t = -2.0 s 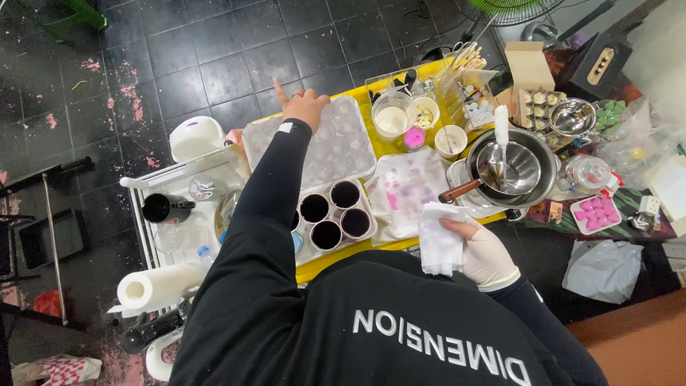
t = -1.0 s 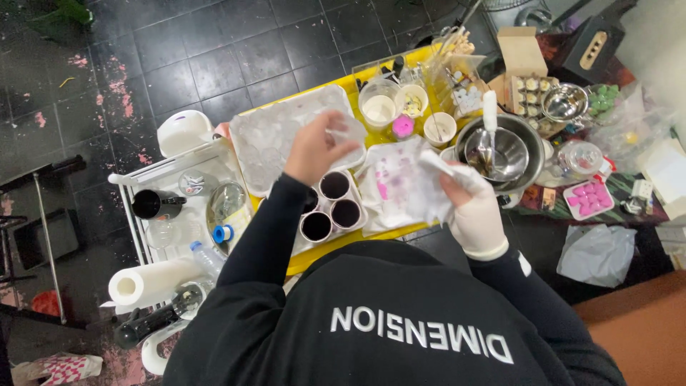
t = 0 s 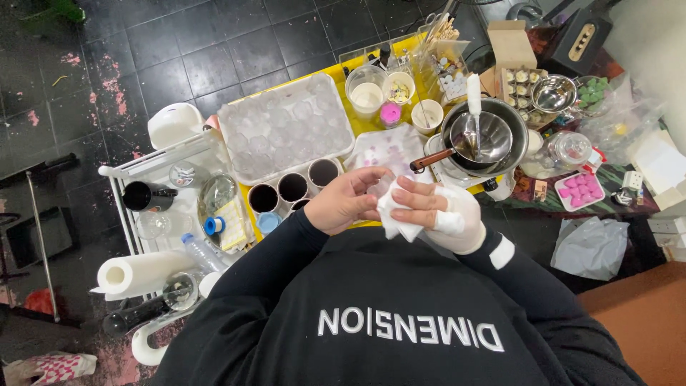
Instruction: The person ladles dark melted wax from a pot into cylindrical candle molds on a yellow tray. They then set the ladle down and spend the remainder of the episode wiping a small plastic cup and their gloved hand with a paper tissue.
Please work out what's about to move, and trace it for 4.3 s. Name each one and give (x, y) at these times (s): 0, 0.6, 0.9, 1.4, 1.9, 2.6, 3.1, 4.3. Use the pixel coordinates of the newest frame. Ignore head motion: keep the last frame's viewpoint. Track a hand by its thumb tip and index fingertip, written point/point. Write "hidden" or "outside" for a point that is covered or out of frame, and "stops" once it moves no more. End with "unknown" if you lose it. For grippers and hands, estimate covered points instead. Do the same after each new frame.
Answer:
white paper tissue: (400, 212) (408, 168) (375, 172) (378, 204) (436, 144) (405, 198) (399, 158) (373, 211)
small clear plastic cup: (381, 189) (383, 156) (379, 159) (372, 163) (354, 151) (369, 161) (379, 157) (362, 157)
left hand: (373, 198)/(390, 174) (387, 178)/(380, 130) (361, 153)/(392, 130) (324, 139)/(373, 142) (377, 154)/(365, 143) (341, 152)/(376, 141) (355, 135)/(397, 134) (328, 133)/(372, 126)
right hand: (405, 212)/(395, 213) (417, 180)/(413, 154) (387, 178)/(373, 167) (385, 206)/(369, 198) (454, 148)/(454, 127) (403, 201)/(396, 191) (404, 178)/(403, 171) (381, 210)/(367, 211)

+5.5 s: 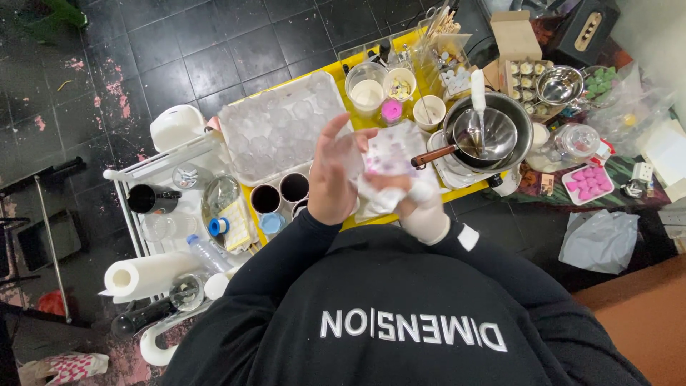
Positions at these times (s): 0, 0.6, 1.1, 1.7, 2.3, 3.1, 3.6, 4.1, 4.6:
white paper tissue: (381, 197) (407, 213) (424, 198) (424, 199) (422, 203) (391, 149) (389, 218) (381, 168) (384, 205)
small clear plastic cup: (348, 153) (387, 200) (287, 97) (290, 97) hidden hidden hidden hidden hidden
small clear plastic cup: hidden hidden hidden hidden hidden (375, 153) (373, 165) stops
left hand: (332, 165)/(348, 116) (409, 205)/(401, 180) (305, 103)/(285, 78) (304, 103)/(298, 85) (320, 85)/(329, 79) (369, 145)/(381, 124) (334, 155)/(386, 137) (340, 148)/(407, 129) (335, 149)/(382, 144)
right hand: (382, 207)/(371, 202) (411, 194)/(386, 184) (432, 188)/(416, 168) (435, 191)/(420, 169) (432, 193)/(419, 172) (399, 156)/(407, 135) (391, 216)/(387, 207) (398, 175)/(379, 161) (401, 208)/(381, 209)

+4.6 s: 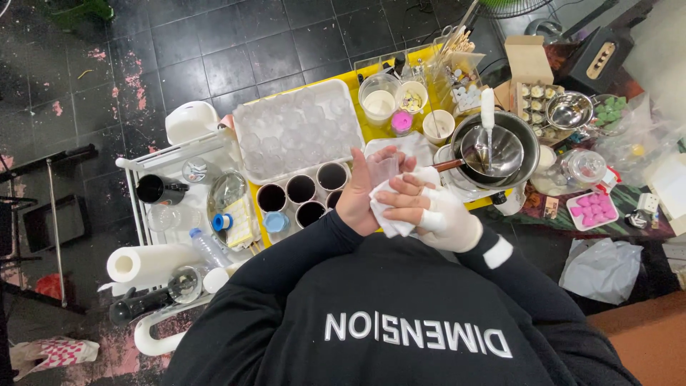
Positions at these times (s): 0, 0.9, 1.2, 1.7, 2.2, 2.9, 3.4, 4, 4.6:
white paper tissue: (392, 208) (384, 186) (387, 212) (401, 159) (368, 217) (402, 197) (423, 209) (436, 204) (450, 207)
small clear plastic cup: (384, 172) (385, 172) (385, 172) (381, 168) (379, 176) (396, 207) (390, 204) (352, 97) hidden
left hand: (348, 150)/(395, 149) (361, 143)/(402, 155) (372, 150)/(393, 151) (365, 142)/(401, 143) (358, 152)/(383, 163) (419, 220)/(417, 182) (411, 222)/(409, 184) (377, 113)/(362, 82) (329, 79)/(335, 71)
right hand: (408, 212)/(389, 211) (391, 199)/(373, 186) (402, 216)/(375, 214) (421, 171)/(404, 150) (377, 221)/(356, 217) (393, 202)/(389, 177) (427, 193)/(411, 178) (447, 192)/(430, 172) (462, 196)/(446, 178)

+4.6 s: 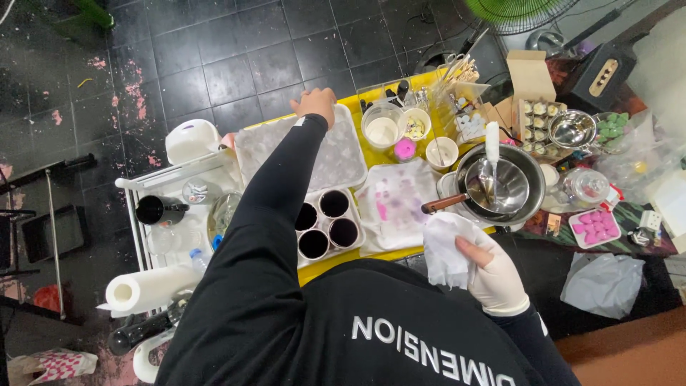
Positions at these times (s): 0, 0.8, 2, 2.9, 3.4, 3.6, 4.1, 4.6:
white paper tissue: (448, 250) (438, 253) (388, 216) (437, 217) (384, 237) (413, 250) (381, 220) (437, 240)
small clear plastic cup: hidden (343, 112) hidden (378, 198) (380, 201) (370, 200) stops
left hand: (327, 108)/(333, 99) (331, 129)/(351, 127) (378, 198)/(390, 179) (348, 175)/(386, 182) (352, 184)/(387, 186) (348, 177)/(371, 181) (360, 182)/(406, 189) (345, 172)/(379, 162)
right hand: (459, 240)/(444, 219) (448, 241)/(433, 220) (399, 223)/(386, 214) (434, 219)/(448, 195) (401, 239)/(381, 233) (427, 255)/(400, 233) (393, 232)/(378, 218) (443, 227)/(435, 212)

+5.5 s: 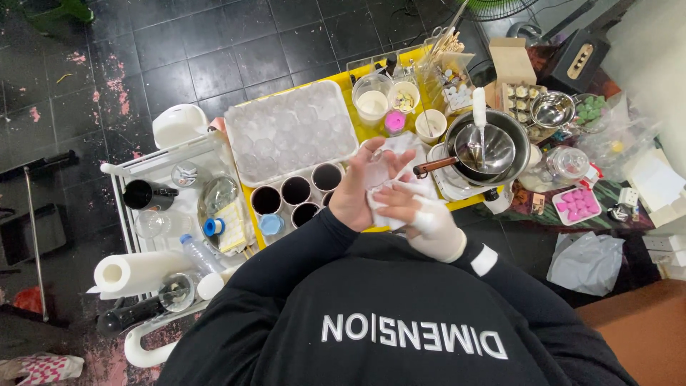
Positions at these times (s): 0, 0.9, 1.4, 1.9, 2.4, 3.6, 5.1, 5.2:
white paper tissue: (388, 206) (411, 211) (419, 191) (387, 150) (357, 214) (392, 168) (426, 211) (422, 212)
small clear plastic cup: (376, 173) (398, 183) (349, 155) (363, 169) (355, 174) (381, 183) (229, 136) (236, 138)
left hand: (340, 156)/(375, 143) (418, 195)/(405, 147) (361, 154)/(355, 123) (338, 153)/(361, 135) (324, 149)/(371, 143) (405, 203)/(381, 160) (240, 140)/(219, 129) (246, 141)/(225, 131)
right hand: (406, 219)/(381, 210) (428, 185)/(402, 167) (428, 185)/(414, 162) (390, 177)/(388, 145) (368, 222)/(343, 219) (387, 185)/(371, 177) (441, 205)/(428, 186) (438, 205)/(426, 187)

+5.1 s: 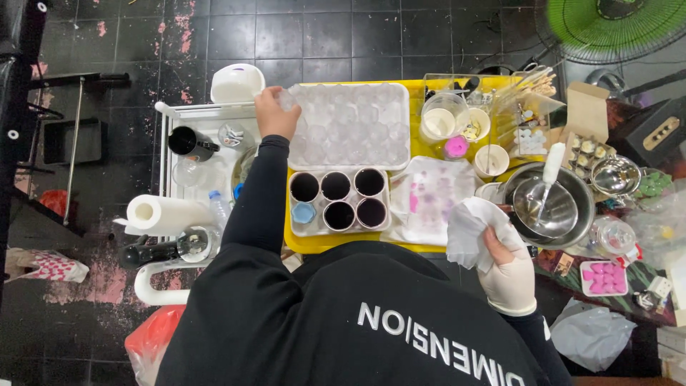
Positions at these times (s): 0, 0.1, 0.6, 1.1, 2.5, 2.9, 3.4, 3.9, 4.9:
white paper tissue: (469, 233) (465, 232) (465, 239) (461, 237) (467, 240) (475, 225) (446, 195) (448, 203) (445, 223)
small clear plastic cup: hidden hidden hidden hidden (351, 108) (362, 117) (420, 177) (434, 209) (437, 197)
left hand: (296, 107)/(279, 89) (300, 109)/(283, 93) (302, 105)/(281, 92) (297, 104)/(272, 90) (358, 113)/(335, 88) (374, 123)/(355, 101) (428, 203)/(425, 164) (436, 212)/(420, 164) (432, 198)/(440, 188)
right hand: (489, 232)/(480, 209) (485, 230)/(476, 209) (485, 238)/(476, 217) (475, 236)/(468, 216) (484, 236)/(475, 214) (488, 226)/(483, 204) (433, 215)/(443, 183) (429, 215)/(449, 192) (438, 229)/(454, 168)

